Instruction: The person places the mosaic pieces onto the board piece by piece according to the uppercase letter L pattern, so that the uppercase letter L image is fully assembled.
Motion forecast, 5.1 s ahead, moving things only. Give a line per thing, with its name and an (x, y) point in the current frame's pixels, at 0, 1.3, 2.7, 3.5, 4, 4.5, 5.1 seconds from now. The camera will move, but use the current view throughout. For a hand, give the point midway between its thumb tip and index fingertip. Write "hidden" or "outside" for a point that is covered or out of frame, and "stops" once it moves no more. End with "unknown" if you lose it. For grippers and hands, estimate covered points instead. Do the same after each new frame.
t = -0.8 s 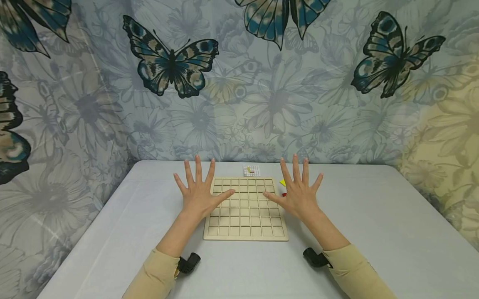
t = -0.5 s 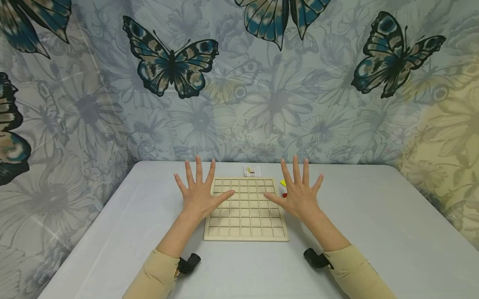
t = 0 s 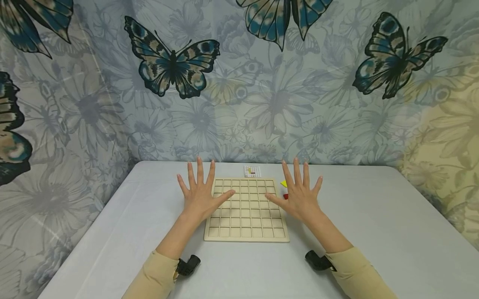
yellow square mosaic tile: (284, 184) (285, 183) (283, 182) (254, 187) (241, 189) (237, 190) (236, 190)
left hand: (229, 177) (225, 201) unknown
right hand: (282, 179) (294, 183) (291, 183) (262, 188) (249, 191) (244, 191) (244, 190)

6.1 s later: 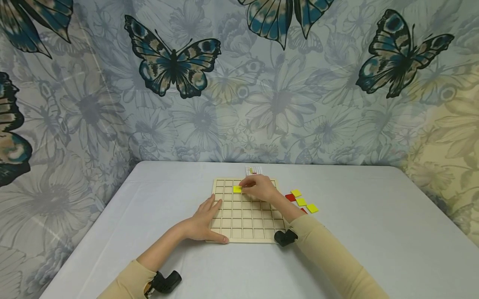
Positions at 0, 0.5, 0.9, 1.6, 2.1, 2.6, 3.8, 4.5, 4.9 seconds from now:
yellow square mosaic tile: (296, 194) (296, 194) (296, 194) (296, 194) (296, 193) (296, 193) (294, 191) (279, 191) (266, 193)
right hand: (247, 189) (261, 186) (279, 185) (301, 191) (302, 193) (302, 192) (302, 191) (286, 192) (273, 193)

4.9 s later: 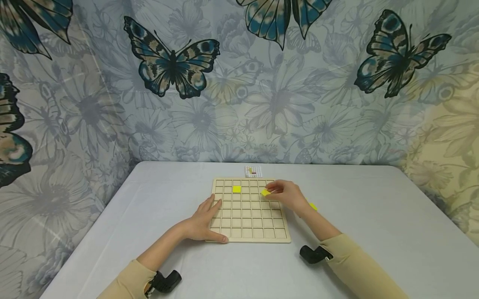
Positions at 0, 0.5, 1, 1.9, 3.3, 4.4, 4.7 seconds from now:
yellow square mosaic tile: (266, 193) (250, 195) (242, 197) (236, 197) stops
right hand: (272, 193) (256, 196) (247, 198) (243, 199) (251, 194) (288, 195) (299, 197)

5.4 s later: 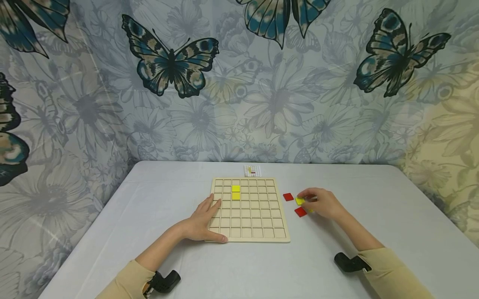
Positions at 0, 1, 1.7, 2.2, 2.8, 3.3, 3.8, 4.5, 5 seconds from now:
yellow square mosaic tile: (300, 201) (299, 199) (287, 200) (274, 203) (259, 206) (246, 207) (238, 207) stops
right hand: (307, 202) (307, 200) (295, 201) (282, 204) (267, 208) (253, 209) (246, 208) stops

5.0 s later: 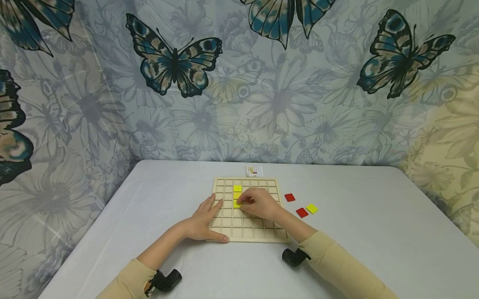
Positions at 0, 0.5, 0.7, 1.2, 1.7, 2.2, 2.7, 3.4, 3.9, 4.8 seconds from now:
yellow square mosaic tile: (312, 208) (312, 208) (312, 208) (312, 208) (312, 208) (312, 208) (313, 209) (311, 209) (312, 209) (283, 210)
right hand: (246, 206) (256, 202) (263, 203) (278, 205) (297, 208) (316, 210) (319, 211) (320, 211) (321, 211) (292, 211)

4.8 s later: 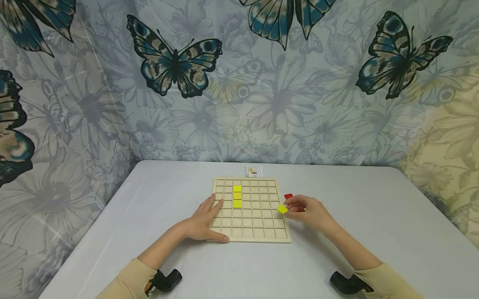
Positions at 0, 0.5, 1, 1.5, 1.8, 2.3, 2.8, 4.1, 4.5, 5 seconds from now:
yellow square mosaic tile: (282, 209) (261, 210) (249, 211) (240, 213) stops
right hand: (291, 210) (271, 213) (257, 214) (248, 214) (246, 215) (246, 215) (248, 213) (295, 197) (299, 198) (300, 199)

